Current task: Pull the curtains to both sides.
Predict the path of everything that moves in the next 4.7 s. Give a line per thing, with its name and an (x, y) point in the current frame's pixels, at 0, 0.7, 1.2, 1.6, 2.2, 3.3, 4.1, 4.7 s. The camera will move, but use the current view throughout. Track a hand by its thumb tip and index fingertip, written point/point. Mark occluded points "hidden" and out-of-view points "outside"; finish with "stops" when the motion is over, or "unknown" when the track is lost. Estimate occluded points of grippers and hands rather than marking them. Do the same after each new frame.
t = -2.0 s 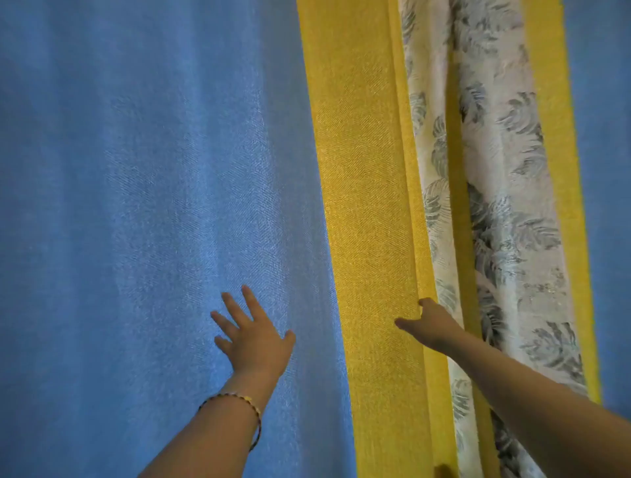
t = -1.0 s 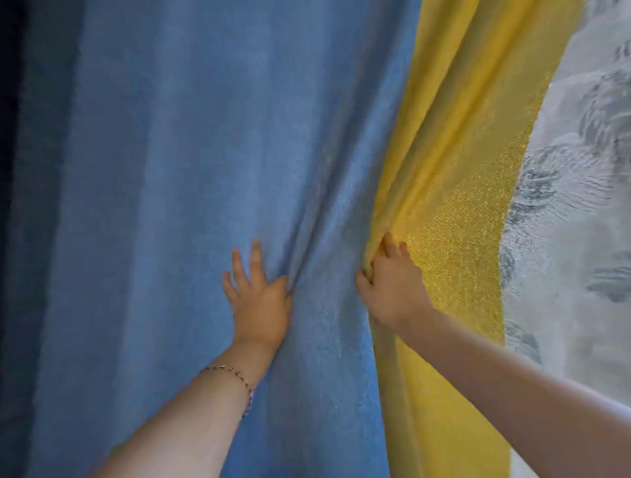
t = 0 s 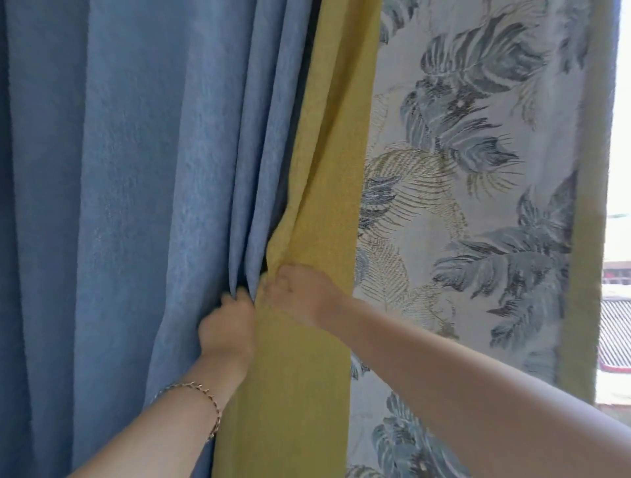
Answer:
blue and yellow curtain with leaf-print strip: (296, 241) (503, 294) (326, 285) (166, 251) (27, 235) (8, 277) (72, 279) (1, 238)
left hand: (254, 303)/(244, 300) (392, 337)/(387, 337) (293, 345)/(269, 336) (167, 304)/(183, 304) outside outside (73, 241)/(14, 222) outside
right hand: (263, 282)/(273, 305) (584, 290)/(584, 238) (342, 279)/(349, 218) (182, 259)/(194, 219) (10, 253)/(10, 222) outside (39, 345)/(91, 279) outside/(9, 268)

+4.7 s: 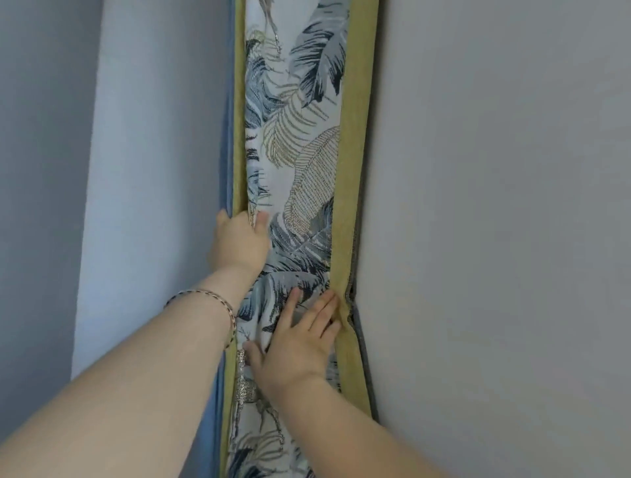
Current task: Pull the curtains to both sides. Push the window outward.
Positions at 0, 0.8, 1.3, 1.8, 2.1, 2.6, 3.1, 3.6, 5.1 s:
blue and yellow curtain with leaf-print strip: (291, 237) (254, 245) (269, 237) (285, 274) (237, 365) (237, 365) hidden hidden hidden
left hand: (262, 209)/(251, 229) (216, 243)/(209, 243) (235, 272)/(224, 270) (248, 372)/(276, 249) unknown
right hand: (250, 334)/(304, 284) (241, 346)/(258, 298) outside/(289, 385) outside/(410, 472) unknown

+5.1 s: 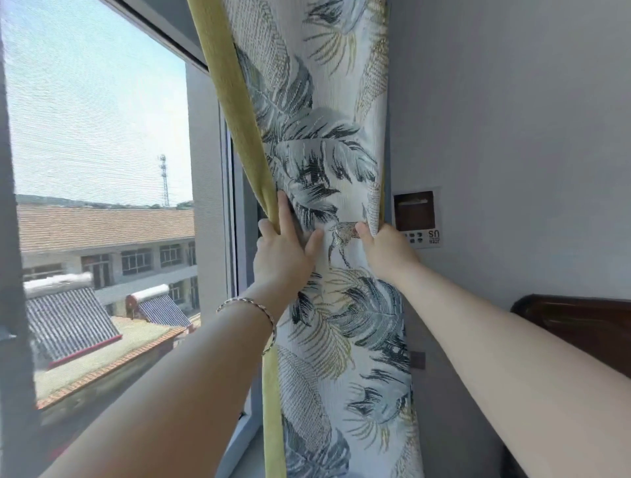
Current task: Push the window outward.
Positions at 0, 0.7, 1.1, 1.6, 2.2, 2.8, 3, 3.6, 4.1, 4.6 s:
blue and yellow curtain with leaf-print strip: (330, 232) (376, 217) (382, 207) (373, 212) (365, 200) (367, 205) (370, 198) (371, 197) (370, 202) (376, 215)
left hand: (319, 225)/(276, 187) (371, 223)/(351, 204) (379, 224)/(362, 210) (370, 230)/(355, 221) (391, 171)/(362, 144) (373, 179)/(367, 158) (377, 173)/(371, 155) (377, 180)/(371, 165) (376, 189)/(370, 173) (383, 196)/(375, 182)
right hand: (357, 219)/(365, 249) (391, 216)/(391, 228) (395, 218)/(398, 229) (389, 233)/(388, 241) (367, 231)/(368, 228) (374, 215)/(384, 222) (377, 206)/(387, 213) (375, 205)/(378, 208) (376, 212)/(380, 215) (385, 225)/(397, 229)

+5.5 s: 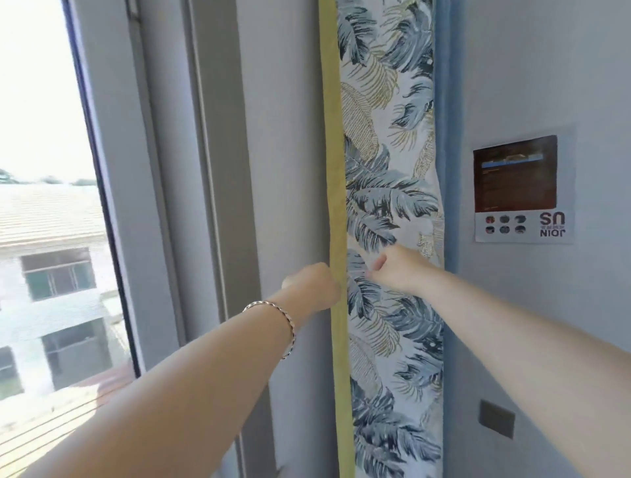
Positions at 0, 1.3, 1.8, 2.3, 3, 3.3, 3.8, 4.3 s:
white-framed window sash with handle: (64, 227) (64, 227) (75, 245) (65, 243) (133, 276) (240, 265) (281, 244) (279, 245)

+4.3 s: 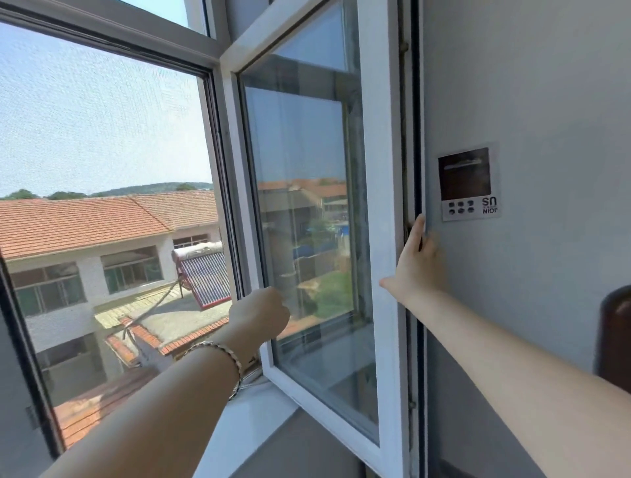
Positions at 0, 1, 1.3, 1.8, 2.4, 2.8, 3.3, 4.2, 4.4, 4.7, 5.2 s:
left hand: (274, 306)/(273, 317) outside unknown
right hand: (383, 281)/(422, 216) outside unknown

